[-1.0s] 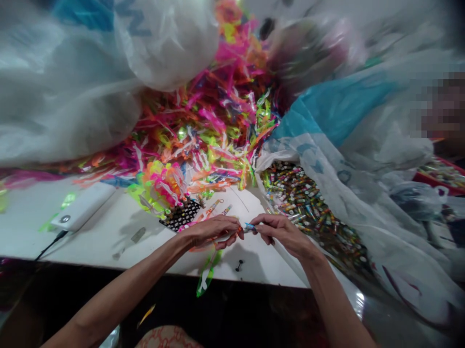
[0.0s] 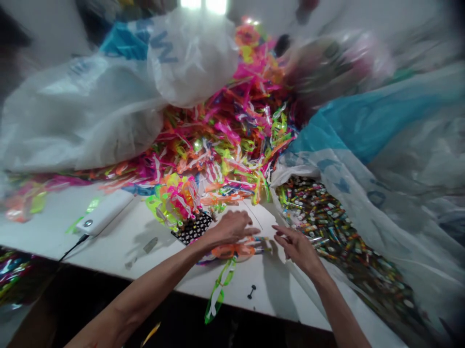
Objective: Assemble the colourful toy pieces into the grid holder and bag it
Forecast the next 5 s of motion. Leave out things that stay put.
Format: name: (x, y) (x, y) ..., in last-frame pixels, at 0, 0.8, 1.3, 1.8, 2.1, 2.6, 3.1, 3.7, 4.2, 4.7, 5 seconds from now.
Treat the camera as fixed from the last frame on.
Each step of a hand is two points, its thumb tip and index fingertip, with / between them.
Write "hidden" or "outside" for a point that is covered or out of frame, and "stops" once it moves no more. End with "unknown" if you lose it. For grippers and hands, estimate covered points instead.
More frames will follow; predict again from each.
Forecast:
orange plastic toy piece: (235, 246) (247, 223) (237, 219) stops
small blue foil tube: (264, 241) (266, 225) (259, 223) stops
orange and white plastic toy piece: hidden hidden hidden hidden hidden hidden hidden (250, 197) (246, 250) (247, 256) (246, 251)
small foil tube: hidden hidden hidden hidden hidden hidden (299, 238) (299, 224) (272, 238) (270, 249) (268, 253)
left hand: (259, 231)/(253, 229) (264, 230)/(259, 228) (264, 243)/(264, 236) (263, 245)/(262, 240) (264, 247)/(265, 242) (261, 253)/(259, 251) (237, 201)/(238, 203) (264, 203)/(264, 204) (272, 240)/(268, 250) (271, 247)/(271, 265) (276, 259)/(263, 265)
right hand: (275, 236)/(271, 230) (276, 232)/(271, 228) (276, 235)/(268, 233) (277, 234)/(269, 240) (271, 238)/(265, 246) (267, 244)/(262, 252) (300, 240)/(295, 236) (293, 229)/(294, 230) (281, 239)/(278, 237) (279, 252)/(274, 245) (273, 258)/(270, 253)

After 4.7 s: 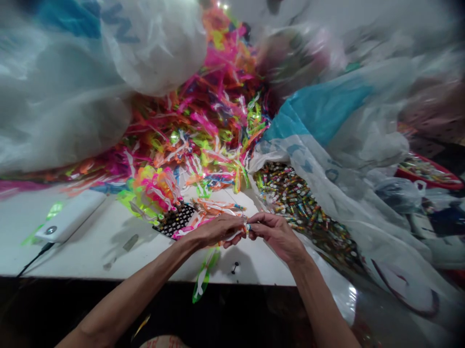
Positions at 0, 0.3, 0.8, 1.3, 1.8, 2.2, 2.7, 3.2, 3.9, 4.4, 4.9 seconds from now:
orange and white plastic toy piece: (229, 238) (228, 234) (222, 220) (220, 215) hidden hidden hidden hidden hidden hidden hidden
small foil tube: (248, 228) (246, 232) (240, 216) (245, 217) hidden hidden hidden hidden hidden hidden hidden
blue plastic toy piece: hidden hidden hidden hidden (233, 229) (228, 235) (232, 238) (225, 246) (231, 241) (231, 212) (226, 204)
small gold foil tube: hidden hidden hidden hidden hidden hidden hidden (253, 221) (254, 226) (250, 213) (248, 203)
left hand: (246, 224)/(247, 240) (250, 234)/(241, 241) (239, 214)/(234, 218) unknown
right hand: (253, 227)/(249, 223) (249, 234)/(247, 230) (241, 220)/(239, 214) (285, 214)/(284, 213) (267, 207)/(267, 208) (292, 217)/(294, 216) (263, 216)/(258, 213) (257, 214)/(257, 215) (257, 219)/(260, 222) (264, 202)/(260, 201) (262, 195)/(263, 198)

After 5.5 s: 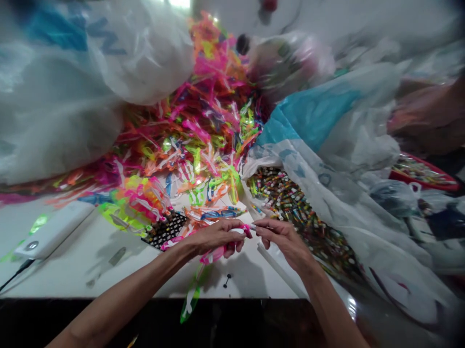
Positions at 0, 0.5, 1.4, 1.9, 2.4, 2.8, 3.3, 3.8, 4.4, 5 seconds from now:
pink plastic toy piece: (224, 246) (224, 248) (219, 246) (208, 230) hidden hidden hidden hidden hidden hidden
small silver foil tube: (252, 227) (251, 235) (243, 240) (237, 224) hidden hidden hidden hidden hidden hidden
yellow plastic toy piece: hidden hidden hidden (235, 183) (232, 200) (220, 234) (220, 240) (220, 243) (219, 245) (220, 242)
small shiny foil tube: hidden hidden hidden hidden (263, 201) (247, 221) (246, 227) (244, 236) (243, 241) (239, 240)
left hand: (248, 236)/(249, 239) (247, 247)/(253, 245) (244, 240)/(233, 250) (238, 190)/(241, 196) (248, 207)/(244, 204) (246, 228)/(246, 233) (247, 234)/(244, 245) (244, 231)/(241, 252) (243, 236)/(239, 258) (241, 243)/(232, 254)
right hand: (257, 227)/(251, 226) (258, 237)/(250, 234) (244, 242)/(236, 238) (268, 208)/(265, 205) (262, 203)/(261, 202) (251, 221)/(248, 221) (252, 227)/(247, 225) (248, 240)/(245, 235) (247, 244)/(244, 241) (242, 247)/(236, 243)

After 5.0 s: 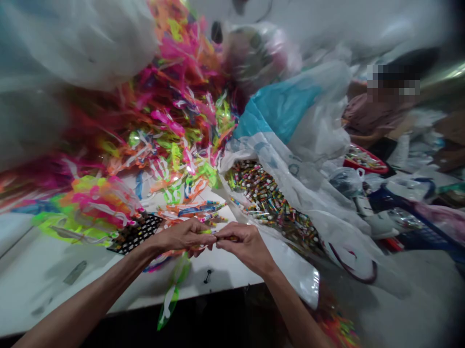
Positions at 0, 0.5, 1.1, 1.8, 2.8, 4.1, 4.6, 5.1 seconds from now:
yellow plastic toy piece: (195, 240) (196, 214) (211, 230) (210, 230) (209, 235) hidden hidden hidden
orange plastic toy piece: hidden hidden hidden hidden hidden hidden (201, 189) (205, 225)
left hand: (216, 238)/(208, 250) (209, 206)/(211, 207) (220, 231)/(217, 225) (220, 234)/(222, 225) (218, 237)/(216, 237) (208, 208)/(209, 198) (195, 191)/(198, 188) (224, 208)/(220, 209)
right hand: (217, 242)/(211, 239) (263, 215)/(257, 214) (228, 225)/(221, 221) (224, 231)/(217, 227) (221, 234)/(219, 233) (226, 218)/(227, 207) (260, 212)/(255, 212) (254, 209)/(250, 205)

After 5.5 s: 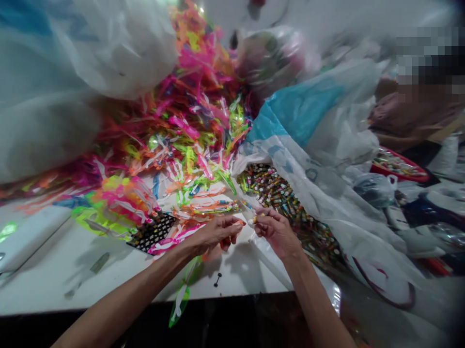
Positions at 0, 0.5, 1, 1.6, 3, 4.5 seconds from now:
orange plastic toy piece: (222, 240) (227, 246) (230, 247) (229, 242) stops
small yellow foil tube: (254, 220) (251, 229) (247, 236) (227, 210) hidden hidden
orange and white plastic toy piece: hidden hidden hidden (217, 192) (222, 213) (215, 220)
left hand: (242, 227)/(244, 228) (243, 242)/(245, 247) (246, 236)/(239, 254) (218, 194)/(218, 194) (231, 213)/(237, 180) (192, 186)/(193, 183)
right hand: (257, 217)/(258, 213) (256, 223)/(257, 223) (250, 230)/(252, 234) unknown

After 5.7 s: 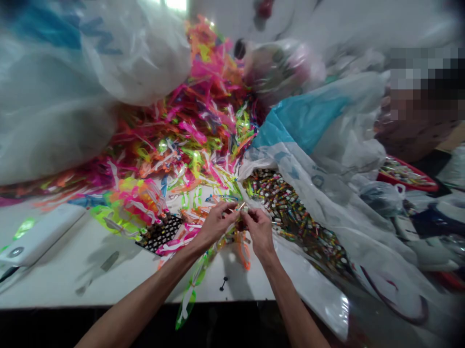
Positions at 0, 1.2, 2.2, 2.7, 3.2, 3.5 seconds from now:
green plastic toy piece: (222, 235) (217, 260) (224, 260) (225, 251) (218, 243) (226, 261)
small green foil tube: (242, 208) (240, 246) (240, 253) (242, 242) (241, 230) (246, 243)
left hand: (242, 215)/(244, 209) (237, 254)/(241, 267) (234, 253)/(239, 269) (247, 246)/(242, 260) (239, 217)/(236, 218) (204, 184)/(202, 182)
right hand: (241, 210)/(244, 215) (247, 251)/(237, 244) (244, 247)/(239, 255) (248, 243)/(245, 245) (270, 232)/(268, 225) (284, 236)/(282, 235)

